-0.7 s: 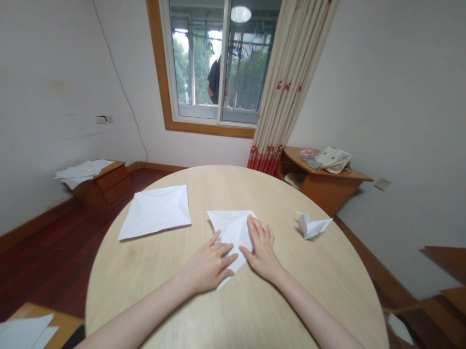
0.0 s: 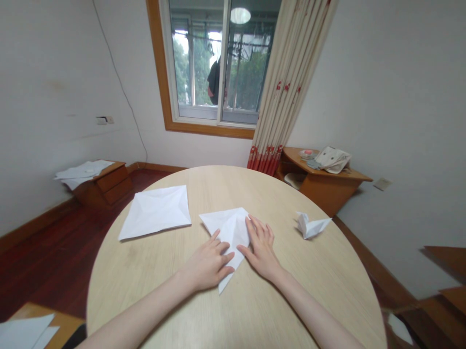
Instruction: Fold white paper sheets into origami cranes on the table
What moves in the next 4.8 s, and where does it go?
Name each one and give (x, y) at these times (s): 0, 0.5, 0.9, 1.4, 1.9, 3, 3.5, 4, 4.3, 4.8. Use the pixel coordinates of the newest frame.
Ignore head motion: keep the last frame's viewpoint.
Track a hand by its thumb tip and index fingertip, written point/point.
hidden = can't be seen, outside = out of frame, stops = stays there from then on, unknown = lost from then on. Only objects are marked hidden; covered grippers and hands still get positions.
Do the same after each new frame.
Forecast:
left hand: (235, 269)/(235, 259) (233, 258)/(232, 257) (231, 257)/(233, 258) (228, 261)/(233, 257) (225, 263)/(233, 256) (230, 266)/(230, 261) (233, 270)/(229, 256) (232, 274)/(234, 246) (222, 269)/(234, 249) (222, 256)/(233, 249)
right hand: (240, 243)/(246, 218) (244, 246)/(246, 249) (243, 248)/(247, 256) (243, 261)/(248, 269) (242, 281)/(246, 287) (241, 251)/(247, 258) (244, 244)/(235, 237) (248, 241)/(240, 239) (249, 246)/(249, 251) (250, 246)/(248, 251)

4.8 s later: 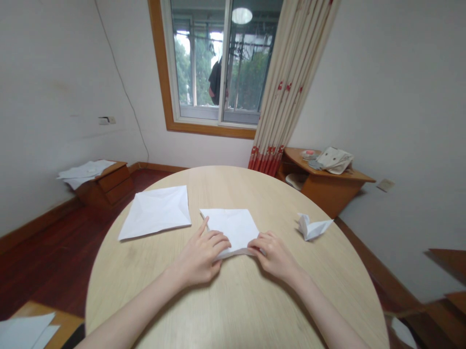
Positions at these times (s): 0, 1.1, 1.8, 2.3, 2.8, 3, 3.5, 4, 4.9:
left hand: (221, 257)/(232, 250) (220, 242)/(225, 229) (215, 239)/(218, 215) (219, 244)/(214, 212) (218, 248)/(220, 217) (220, 247)/(219, 219) (220, 247)/(218, 220) (220, 247)/(217, 220) (219, 249)/(217, 216)
right hand: (249, 247)/(248, 252) (240, 257)/(240, 263) (234, 257)/(237, 261) (235, 261)/(236, 260) (236, 259)/(232, 258) (237, 260)/(230, 257) (233, 247)/(237, 251) (230, 248)/(236, 253) (229, 249)/(236, 253)

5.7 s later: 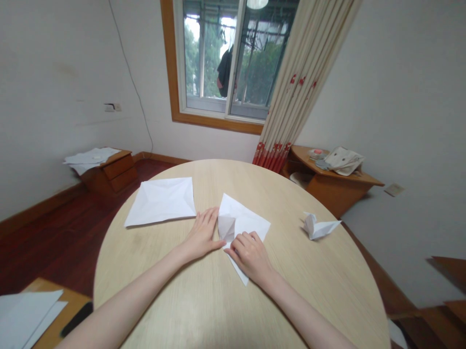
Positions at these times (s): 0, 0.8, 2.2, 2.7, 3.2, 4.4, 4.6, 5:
left hand: (224, 241)/(222, 209) (224, 241)/(222, 209) (224, 242)/(222, 210) (224, 241)/(224, 208) (225, 240)/(225, 207) (233, 245)/(231, 246) (230, 246)/(228, 249) (229, 246)/(229, 244)
right hand: (226, 247)/(233, 250) (231, 257)/(239, 262) (252, 284)/(254, 286) (245, 274)/(250, 275) (241, 249)/(237, 243) (243, 242)/(233, 233) (243, 241)/(235, 233) (247, 255)/(242, 239)

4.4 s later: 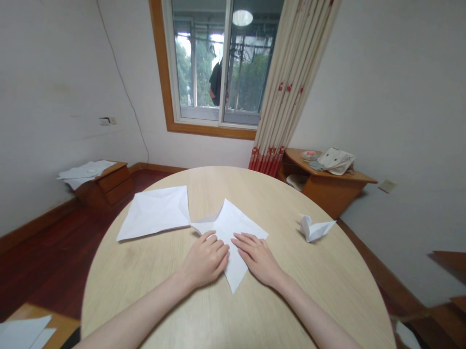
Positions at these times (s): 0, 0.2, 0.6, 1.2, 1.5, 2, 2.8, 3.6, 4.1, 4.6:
partly folded white origami paper: (232, 239) (232, 238) (231, 239) (234, 239) (236, 239) (238, 234) (238, 232) (235, 236) (232, 241) (231, 241)
left hand: (228, 253)/(227, 254) (226, 255)/(224, 257) (225, 254)/(225, 253) (238, 280)/(233, 247) (236, 275)/(230, 260) (233, 264)/(226, 259) (232, 258)/(226, 260) (228, 258)/(230, 255) (225, 258)/(229, 261) (229, 264)/(237, 259)
right hand: (239, 249)/(229, 241) (239, 249)/(231, 240) (244, 263)/(239, 246) (252, 278)/(242, 245) (254, 277)/(245, 247) (263, 262)/(252, 255) (262, 242)/(255, 232) (246, 238)/(259, 215) (243, 243)/(253, 218) (242, 249)/(253, 218)

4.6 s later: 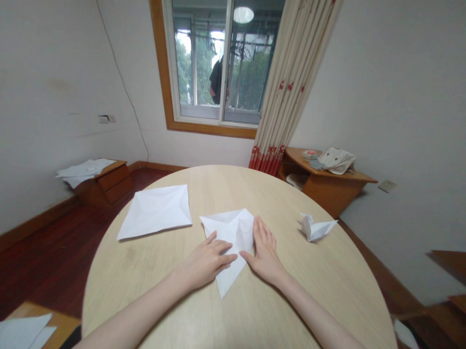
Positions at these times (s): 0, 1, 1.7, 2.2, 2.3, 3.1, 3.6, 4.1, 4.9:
right hand: (243, 249)/(255, 218) (241, 244)/(254, 218) (246, 241)/(247, 226) (246, 245)/(249, 254) (246, 245)/(249, 255) (242, 264)/(245, 271) (239, 280)/(244, 283) (237, 293)/(241, 295) (239, 256)/(243, 262)

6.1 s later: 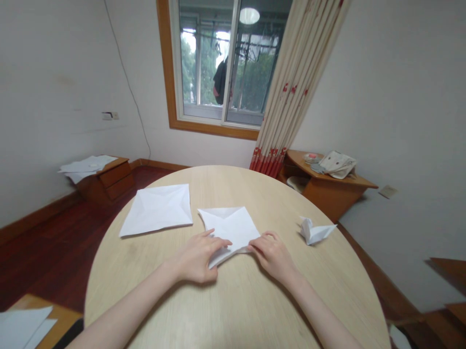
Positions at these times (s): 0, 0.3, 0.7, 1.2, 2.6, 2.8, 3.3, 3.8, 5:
left hand: (212, 269)/(231, 247) (210, 261)/(231, 245) (211, 239)/(221, 216) (218, 250)/(214, 215) (219, 254)/(225, 222) (219, 254)/(226, 222) (217, 255)/(225, 222) (221, 254)/(223, 218) (223, 253)/(222, 216)
right hand: (249, 244)/(249, 250) (249, 243)/(250, 250) (244, 246)/(247, 253) (236, 255)/(237, 261) (233, 254)/(236, 258) (232, 252)/(236, 257) (230, 249)/(236, 256) (230, 250)/(236, 256) (229, 265)/(232, 270)

